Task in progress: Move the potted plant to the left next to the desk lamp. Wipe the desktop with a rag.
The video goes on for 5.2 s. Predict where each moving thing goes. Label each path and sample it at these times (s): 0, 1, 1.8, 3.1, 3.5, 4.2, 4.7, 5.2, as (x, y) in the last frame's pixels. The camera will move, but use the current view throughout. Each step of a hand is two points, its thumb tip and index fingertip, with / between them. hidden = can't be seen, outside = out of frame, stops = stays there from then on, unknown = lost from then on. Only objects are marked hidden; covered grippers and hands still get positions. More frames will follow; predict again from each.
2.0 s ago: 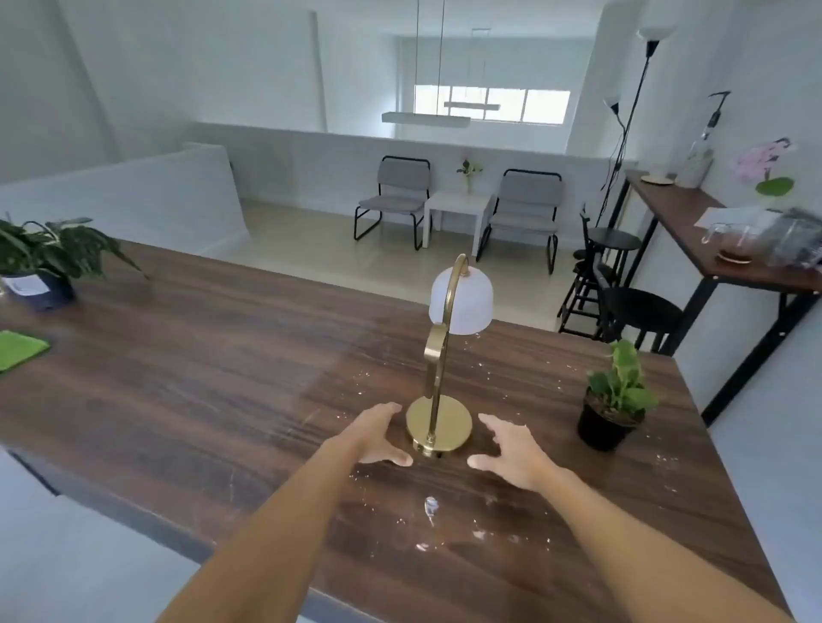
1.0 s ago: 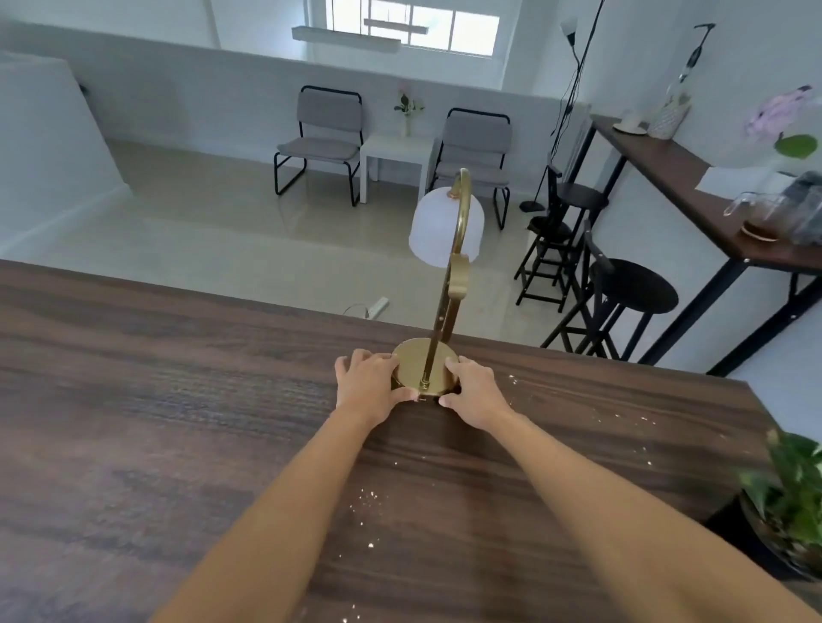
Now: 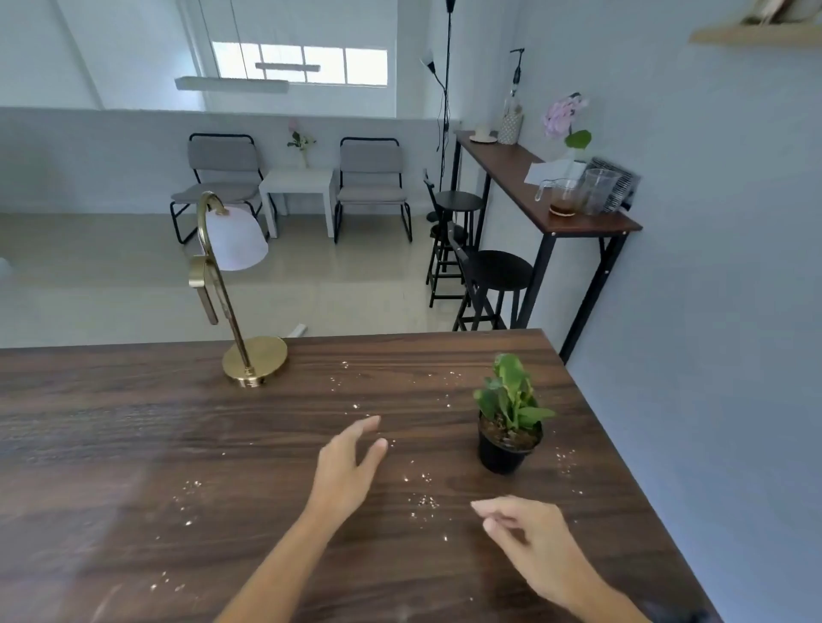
small green plant in black pot: (509, 421) (262, 380) (222, 378) stops
dark gray rag: hidden hidden hidden outside outside outside (309, 537) (368, 588)
left hand: (383, 444)/(380, 420) (242, 411)/(229, 387) (167, 518)/(150, 482) outside outside outside outside outside
right hand: (486, 521)/(469, 510) (287, 402)/(293, 370) (345, 464)/(338, 438) outside outside/(304, 593) outside/(350, 613) (247, 535)/(287, 483) (318, 594)/(338, 528)

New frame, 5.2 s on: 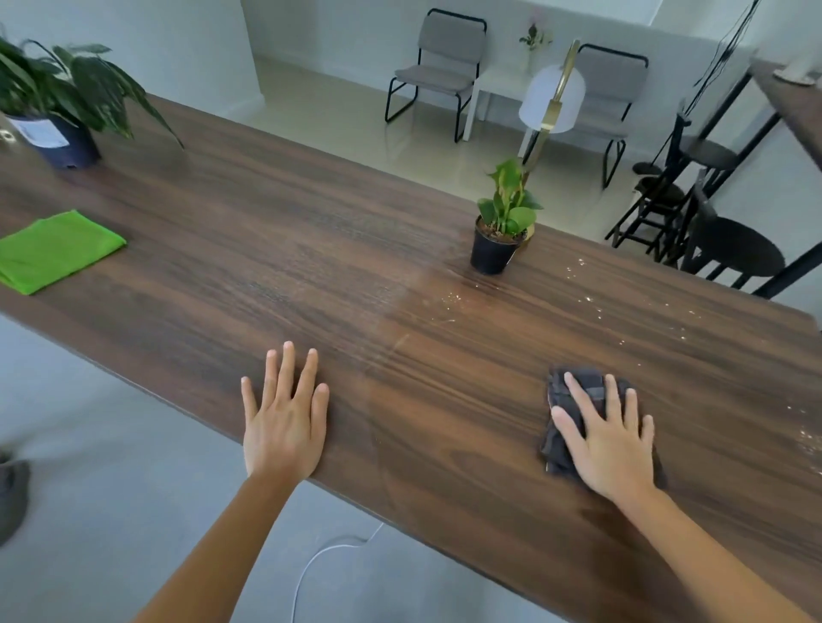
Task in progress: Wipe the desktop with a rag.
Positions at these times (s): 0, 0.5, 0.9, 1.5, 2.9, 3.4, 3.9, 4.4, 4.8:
dark gray rag: (598, 426) (439, 383) (448, 314) (493, 416) outside outside outside (754, 361) (717, 301)
left hand: (317, 385)/(307, 350) (315, 385)/(305, 352) (306, 379)/(297, 345) (241, 372)/(238, 347) (548, 385)/(513, 346) (563, 330)/(519, 298) (566, 342)/(519, 309) (563, 341)/(517, 314) (564, 343)/(515, 314)
right hand: (563, 407)/(573, 377) (405, 384)/(404, 346) (412, 295)/(434, 276) (450, 395)/(468, 362) (779, 453)/(817, 452) (819, 411)/outside (786, 388)/(793, 363) (726, 351)/(725, 325) (696, 289)/(697, 270)

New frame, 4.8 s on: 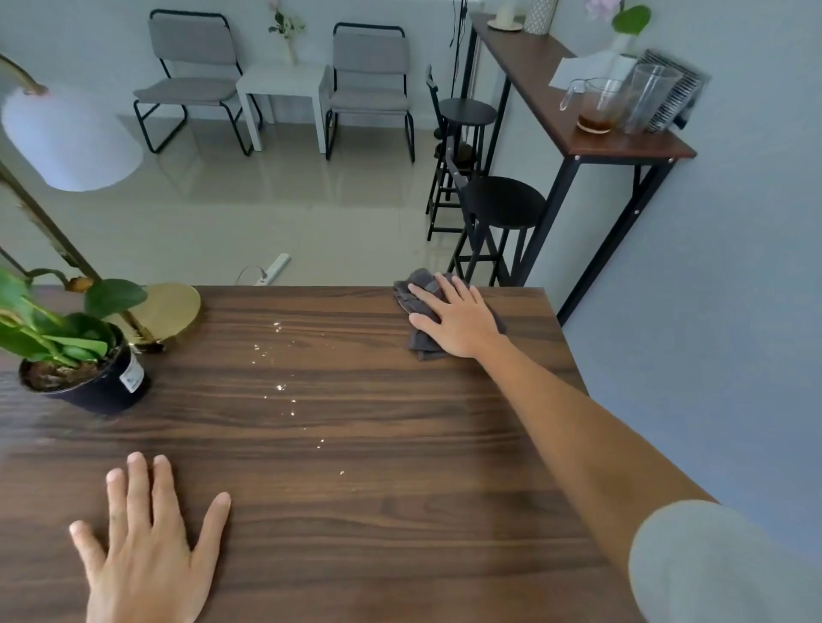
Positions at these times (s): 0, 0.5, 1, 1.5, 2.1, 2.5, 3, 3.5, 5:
dark gray rag: (444, 315) (511, 414) (313, 317) (354, 343) (404, 394) (290, 617) (298, 534) (513, 523) hidden
left hand: (225, 496)/(165, 465) (221, 500)/(168, 467) (91, 506)/(47, 466) (92, 506)/(46, 467) (92, 505)/(46, 466) (90, 506)/(48, 468) (94, 507)/(52, 470) outside/(173, 596) outside
right hand: (415, 312)/(417, 284) (471, 409)/(480, 364) (274, 303)/(290, 280) (317, 325)/(324, 298) (368, 374)/(375, 342) outside/(225, 584) (245, 539)/(251, 481) (473, 486)/(502, 452) (108, 416)/(116, 382)

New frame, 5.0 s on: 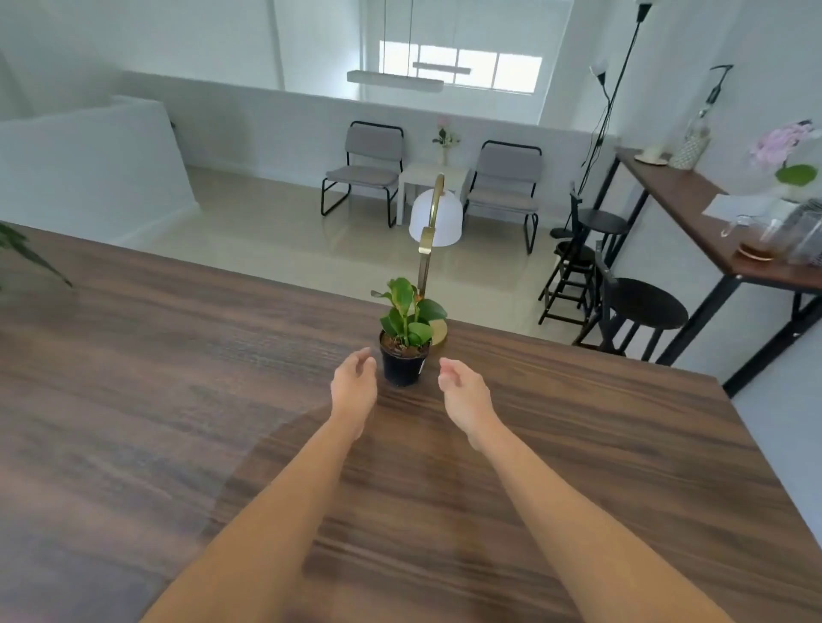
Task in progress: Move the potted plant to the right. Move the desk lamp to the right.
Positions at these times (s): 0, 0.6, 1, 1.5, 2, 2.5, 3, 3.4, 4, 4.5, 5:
brass desk lamp with white shade: (426, 252) (426, 252) (426, 252) (426, 252) (426, 252) (429, 256) (436, 261) (449, 267) (547, 291) (681, 315) (701, 310)
small green plant in black pot: (406, 337) (466, 347) (645, 354) (724, 369) stops
left hand: (368, 360)/(368, 349) (442, 358)/(439, 339) (629, 359)/(625, 346) (710, 354)/(705, 360) (564, 346)/(554, 340) (435, 355)/(409, 337) (438, 359)/(410, 333) (457, 364)/(429, 342) (514, 383)/(500, 351) (614, 389)/(606, 365) (625, 385)/(623, 359)
right hand: (446, 378)/(440, 361) (483, 366)/(489, 347) (670, 383)/(680, 360) (751, 397)/(756, 378) (678, 353)/(680, 341) (428, 308)/(421, 303) (452, 343)/(459, 330) (469, 341)/(469, 324) (537, 389)/(550, 375) (650, 404)/(666, 397) (661, 397)/(676, 388)

